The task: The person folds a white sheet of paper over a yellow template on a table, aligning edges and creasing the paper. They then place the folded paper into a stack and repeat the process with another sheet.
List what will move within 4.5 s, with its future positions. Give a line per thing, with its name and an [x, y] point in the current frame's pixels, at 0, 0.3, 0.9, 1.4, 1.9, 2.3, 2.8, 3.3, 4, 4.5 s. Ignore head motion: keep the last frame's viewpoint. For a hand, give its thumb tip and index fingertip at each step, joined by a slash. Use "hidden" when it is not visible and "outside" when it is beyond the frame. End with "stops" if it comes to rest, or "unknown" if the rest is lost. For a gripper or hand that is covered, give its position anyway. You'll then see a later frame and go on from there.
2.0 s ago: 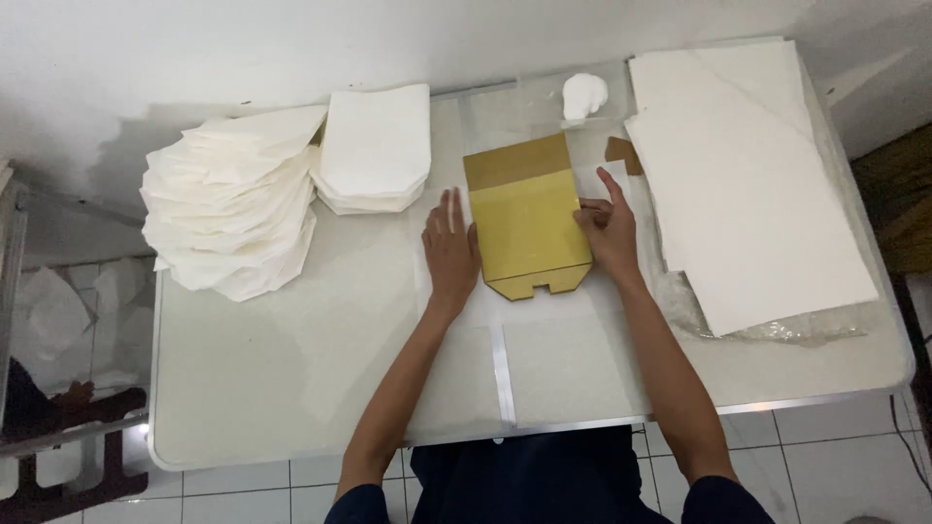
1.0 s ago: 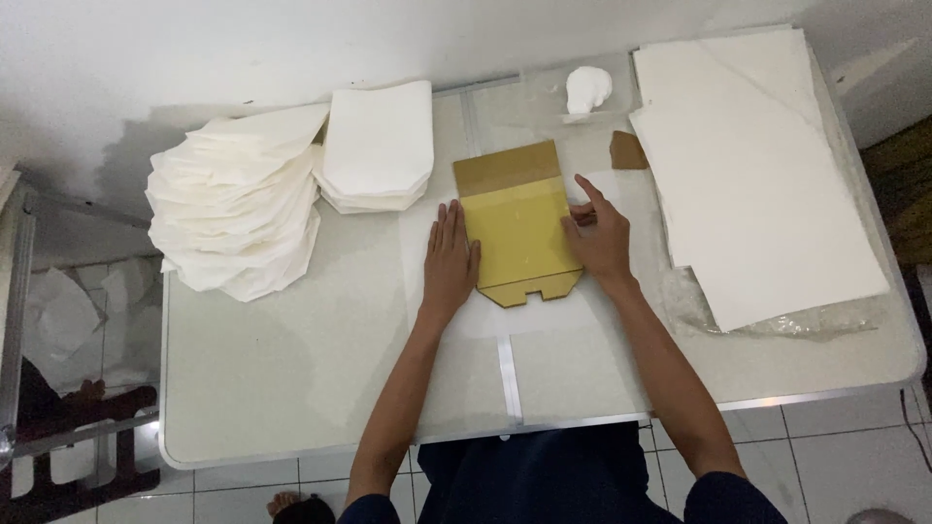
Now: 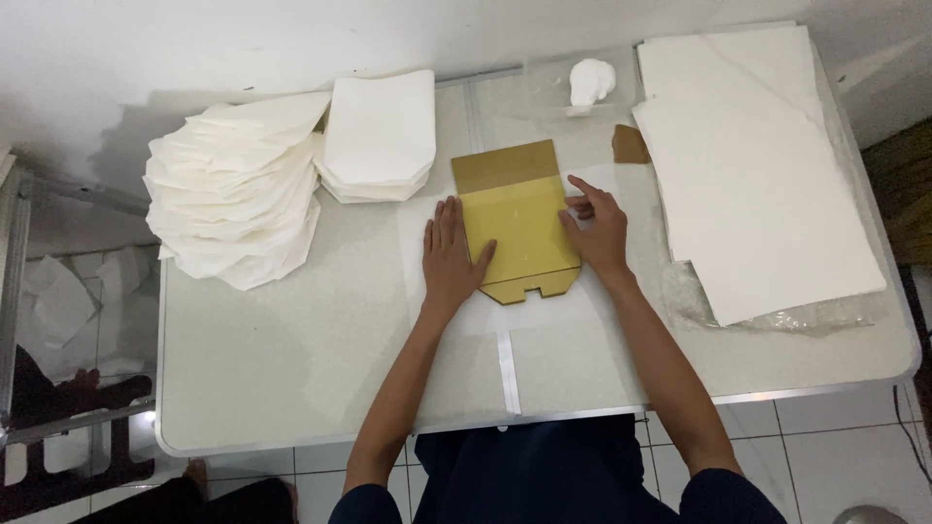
thin white paper sheet: [553, 309] [553, 307] [588, 255] [592, 244] [546, 249] [541, 252] [542, 258] [540, 261] [549, 246] [550, 269]
left hand: [495, 240]/[459, 201] [495, 239]/[459, 200] [526, 281]/[520, 232] [514, 265]/[520, 232] [517, 264]/[520, 230] [519, 265]/[510, 226] [522, 266]/[512, 230] [525, 203]/[540, 184] [528, 201]/[560, 178] [580, 227]/[559, 179]
right hand: [564, 215]/[572, 178] [564, 216]/[571, 179] [604, 199]/[617, 173] [606, 199]/[630, 142] [532, 219]/[531, 176] [525, 221]/[529, 176] [524, 215]/[539, 174] [523, 217]/[558, 162] [561, 254]/[608, 166] [569, 320]/[608, 225]

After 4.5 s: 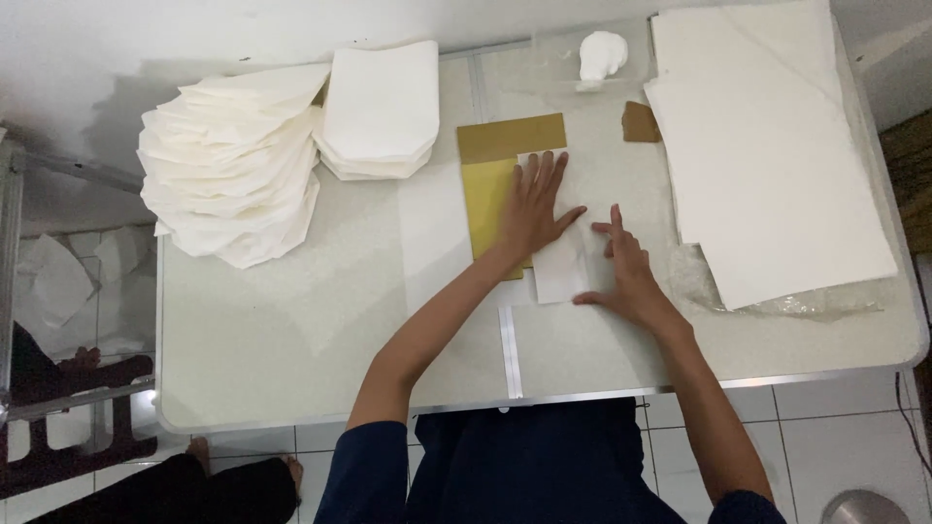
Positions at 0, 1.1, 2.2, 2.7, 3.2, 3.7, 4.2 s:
thin white paper sheet: [553, 250] [550, 223] [544, 231] stops
left hand: [585, 208]/[565, 158] [537, 241]/[525, 193] [539, 242]/[528, 193] [541, 242]/[527, 192] stops
right hand: [572, 303]/[614, 206] [576, 98]/[601, 59] [539, 169]/[522, 160] [544, 170]/[526, 160] [546, 175]/[523, 161] [543, 173]/[528, 179] [546, 172]/[530, 185]

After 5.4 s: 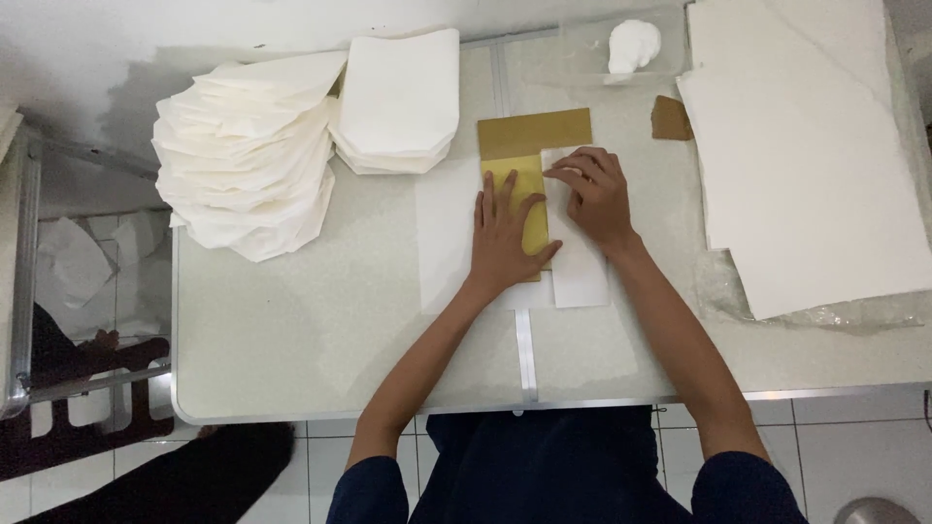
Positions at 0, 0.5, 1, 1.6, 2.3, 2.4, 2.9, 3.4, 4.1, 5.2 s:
left hand: [563, 244]/[541, 195] [561, 244]/[533, 190] [558, 235]/[529, 181] [560, 231]/[530, 169] [559, 232]/[531, 172] [560, 233]/[531, 172] [558, 232]/[542, 171] stops
right hand: [580, 172]/[548, 174] [581, 177]/[551, 186] [595, 81]/[623, 56] [561, 191]/[550, 175] [568, 191]/[549, 185] [566, 193]/[550, 187] [573, 192]/[550, 188] [575, 192]/[552, 207] [581, 191]/[555, 203] [588, 180]/[564, 183]

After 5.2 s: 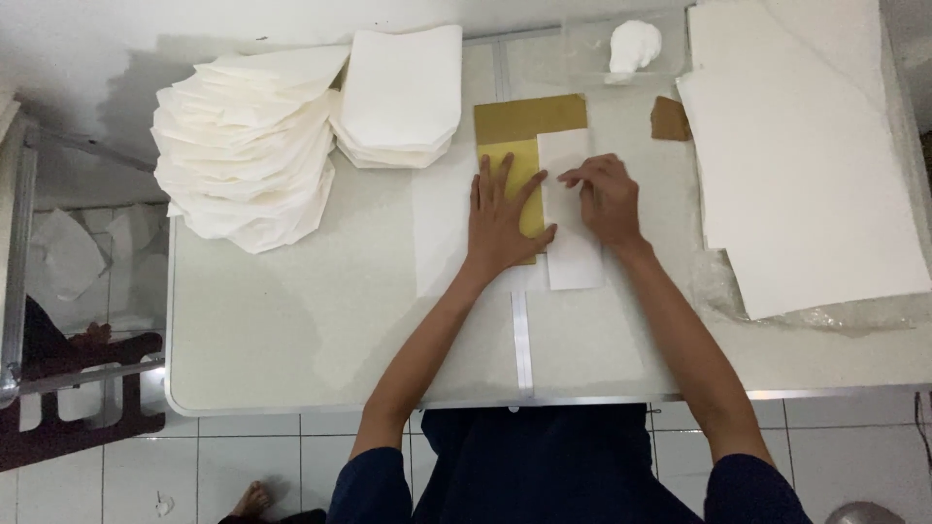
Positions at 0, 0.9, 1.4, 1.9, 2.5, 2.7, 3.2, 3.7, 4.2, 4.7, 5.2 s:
left hand: [555, 231]/[545, 172] [555, 223]/[544, 169] [565, 247]/[544, 169] [568, 248]/[545, 168] [535, 204]/[546, 169] stops
right hand: [586, 179]/[563, 181] [593, 119]/[594, 103] [573, 211]/[548, 211] [574, 214]/[550, 217] [579, 214]/[552, 228] [576, 222]/[552, 241] [591, 208]/[563, 220] [618, 85]/[637, 58] [598, 153]/[621, 121] [567, 236]/[552, 235] [572, 235]/[551, 246]

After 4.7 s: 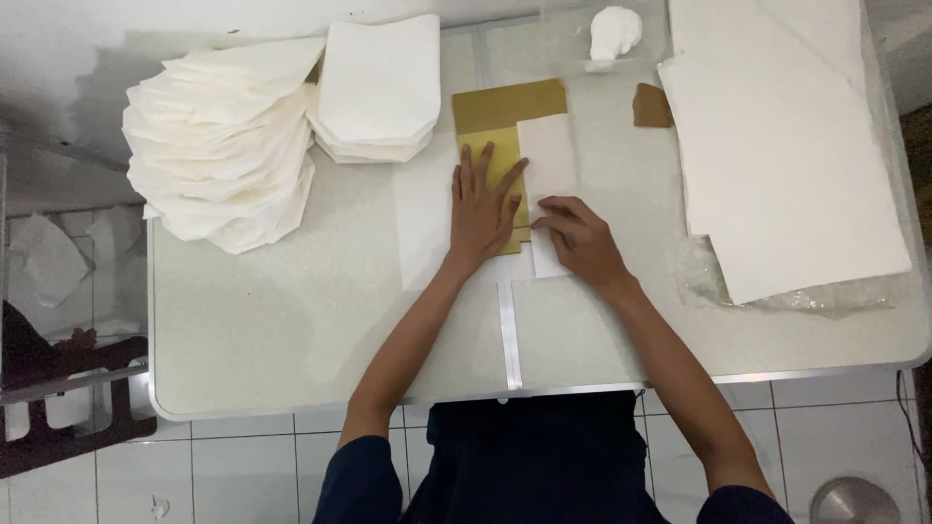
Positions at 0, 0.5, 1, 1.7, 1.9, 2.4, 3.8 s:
left hand: [519, 192]/[526, 160] [518, 191]/[525, 160] [520, 190]/[526, 158] [519, 190]/[526, 159] [521, 191]/[526, 158] [519, 190]/[526, 157] [437, 223]/[393, 202]
right hand: [551, 226]/[535, 225] [555, 225]/[535, 236] [553, 233]/[536, 251] [549, 243]/[539, 273] [559, 236]/[533, 269] [547, 254]/[539, 284] [545, 189]/[548, 141]

